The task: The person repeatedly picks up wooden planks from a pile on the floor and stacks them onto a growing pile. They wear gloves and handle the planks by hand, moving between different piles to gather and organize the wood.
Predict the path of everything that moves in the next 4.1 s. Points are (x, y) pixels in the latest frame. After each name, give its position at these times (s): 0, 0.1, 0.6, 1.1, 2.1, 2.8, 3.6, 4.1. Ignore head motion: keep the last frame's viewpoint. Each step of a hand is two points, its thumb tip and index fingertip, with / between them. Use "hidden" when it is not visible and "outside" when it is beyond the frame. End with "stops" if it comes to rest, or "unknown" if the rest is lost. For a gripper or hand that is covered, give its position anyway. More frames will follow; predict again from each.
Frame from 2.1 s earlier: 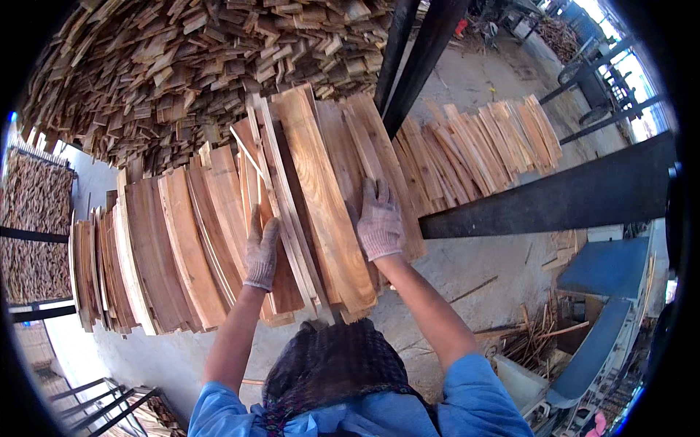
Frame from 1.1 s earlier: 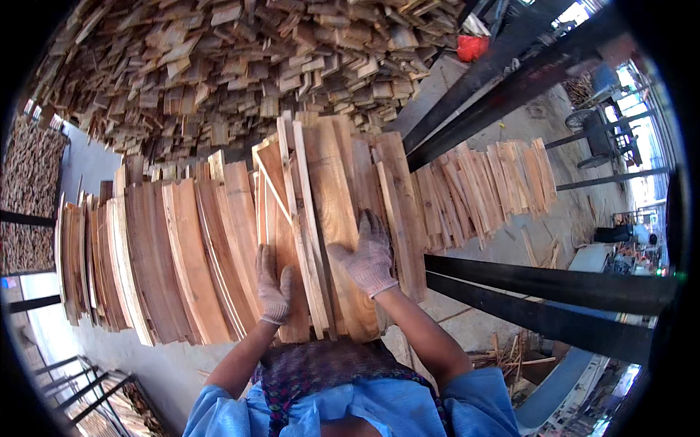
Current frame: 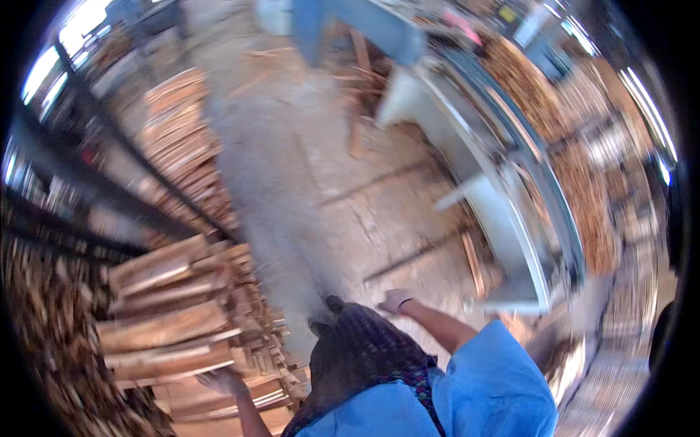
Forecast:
left hand: (214, 361)/(196, 363) (230, 363)/(210, 362) (327, 331)/(317, 325) (430, 317)/(422, 314) (500, 342)/(492, 339) (511, 332)/(504, 331) (509, 313)/(504, 312) (505, 355)/(502, 357)
right hand: (376, 307)/(389, 302) (422, 318)/(433, 318) (435, 364)/(429, 370) (452, 405)/(445, 407) (495, 428)/(488, 431) (535, 380)/(534, 379) (513, 350)/(515, 344) (519, 332)/(525, 328)

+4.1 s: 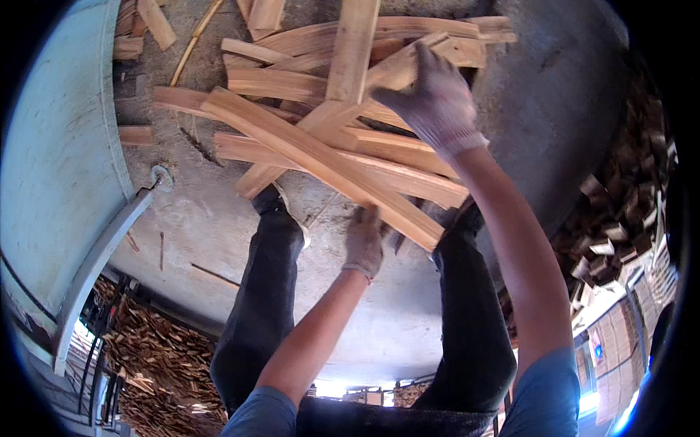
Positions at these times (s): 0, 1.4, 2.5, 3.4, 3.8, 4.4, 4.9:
bundle of wooden planks: (334, 142) (370, 161) (353, 163) (330, 150) (353, 154) stops
left hand: (378, 202)/(384, 201) (308, 194)/(345, 175) (304, 91)/(316, 80) (208, 166)/(193, 142) (201, 201)/(184, 175) outside/(276, 6) (288, 139)/(274, 126)
right hand: (393, 88)/(427, 48) (386, 205)/(392, 189) (366, 99)/(373, 84) (402, 204)/(408, 154) (351, 231)/(358, 187) (387, 104)/(398, 71) (402, 43)/(386, 16)

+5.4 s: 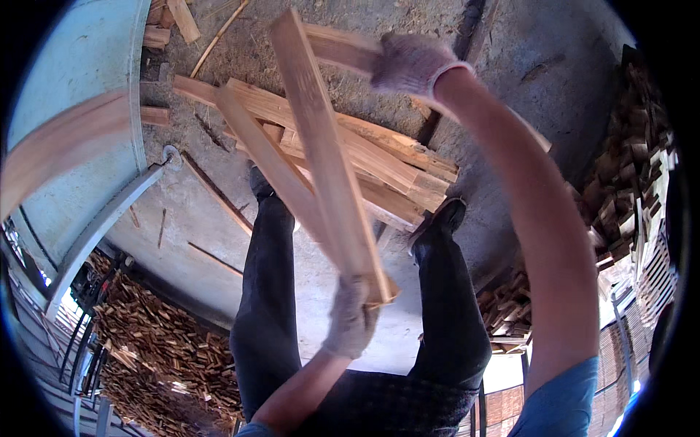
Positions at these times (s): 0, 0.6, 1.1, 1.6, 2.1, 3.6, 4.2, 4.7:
bundle of wooden planks: (355, 158) (346, 152) (339, 152) (341, 160) (321, 154) (491, 302) (484, 384) (505, 351)
left hand: (363, 284)/(362, 266) (300, 212)/(320, 215) (311, 186)/(334, 176) (313, 187)/(335, 175) (311, 185)/(330, 175) (429, 285)/(427, 256) (509, 358)/(500, 353) (515, 346)/(530, 331)
right hand: (384, 85)/(392, 61) (363, 156)/(372, 112) (388, 110)/(391, 89) (369, 145)/(377, 136) (350, 138)/(357, 136) (452, 407)/(455, 365) (490, 415)/(476, 409) (478, 373)/(477, 369)

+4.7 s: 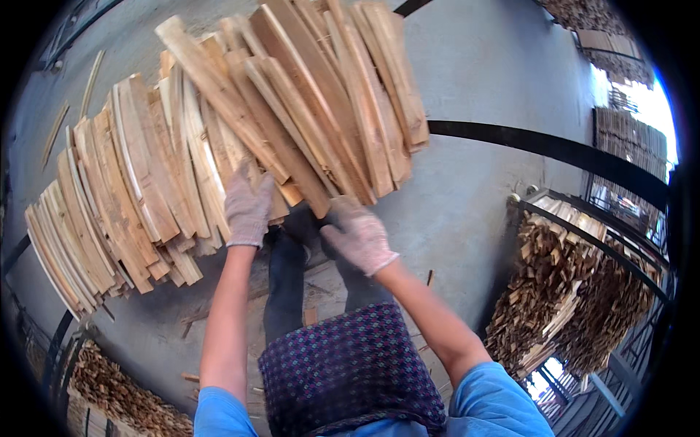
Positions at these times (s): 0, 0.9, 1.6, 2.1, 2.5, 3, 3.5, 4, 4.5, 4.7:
bundle of wooden planks: (306, 109) (296, 118) (345, 97) (323, 123) (329, 117) (315, 112) stops
left hand: (269, 176)/(242, 163) (333, 159)/(299, 158) (415, 150)/(376, 135) (274, 127)/(223, 141) (279, 109)/(245, 91) (353, 255)/(330, 247) (382, 290)/(363, 285) (369, 334)/(370, 329) (320, 318)/(328, 315) (302, 313)/(310, 309)
right hand: (328, 227)/(337, 199) (348, 188)/(354, 189) (419, 130)/(421, 126) (406, 51)/(404, 55) (370, 53)/(388, 41) (337, 205)/(307, 191) (327, 179)/(301, 167) (361, 243)/(331, 231) (269, 275)/(251, 279) (258, 285)/(241, 288)

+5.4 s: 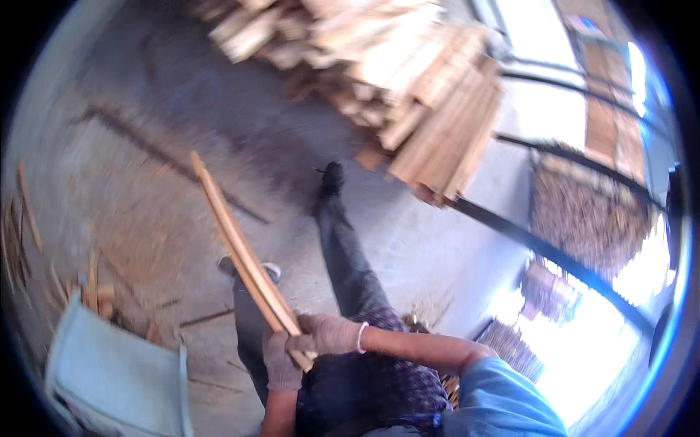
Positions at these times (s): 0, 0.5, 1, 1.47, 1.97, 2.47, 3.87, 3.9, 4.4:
reddish wooden plank: (249, 257) (452, 185) (401, 117) hidden hidden hidden hidden hidden hidden
light brown wooden plank: (243, 262) (453, 182) (391, 108) hidden hidden hidden hidden hidden hidden
left hand: (282, 332)/(284, 312) (462, 278)/(451, 240) (307, 289)/(284, 279) (270, 359)/(250, 357) (311, 345)/(308, 339) (254, 305)/(251, 299) (58, 277)/(65, 271) (54, 282)/(60, 276) (42, 285)/(47, 276)
right hand: (289, 344)/(294, 329) (439, 286)/(441, 263) (379, 309)/(382, 308) (399, 300)/(398, 293) (444, 198)/(439, 192) (451, 172)/(450, 167) unknown

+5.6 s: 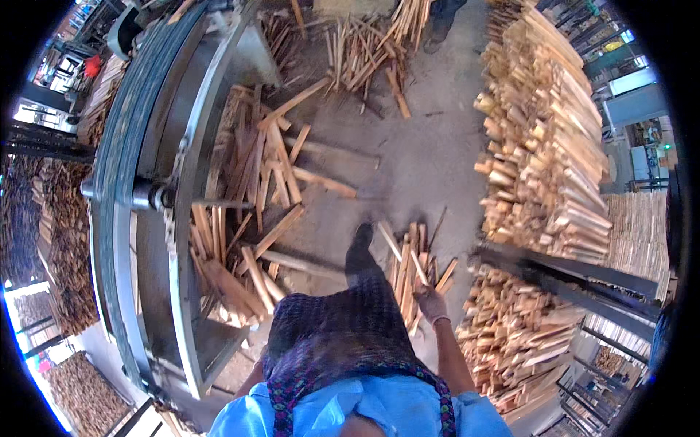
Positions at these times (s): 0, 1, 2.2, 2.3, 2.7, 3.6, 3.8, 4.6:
long pale wooden plank: (282, 162) (282, 162) (282, 162) (282, 162) (311, 163) (299, 162) stops
narrow brown wooden plank: (295, 102) (295, 102) (295, 102) (295, 102) (286, 110) (306, 164) (307, 173) (310, 184)
flat wooden plank: hidden hidden (294, 158) (294, 158) (294, 158) (294, 158) (294, 158) (297, 139)
left hand: (277, 336)/(279, 339) (328, 196)/(324, 201) (363, 178)/(357, 190) (351, 177)/(339, 190) (345, 160)/(346, 167) (316, 160)/(321, 159) (316, 155)/(321, 159) (333, 156)/(335, 163)
right hand: (415, 298)/(424, 291) (434, 63)/(429, 54) (327, 93)/(318, 88) (317, 98)/(312, 92) (303, 110)/(300, 105) (328, 145)/(312, 148) (309, 148)/(294, 147) (324, 149)/(322, 152)

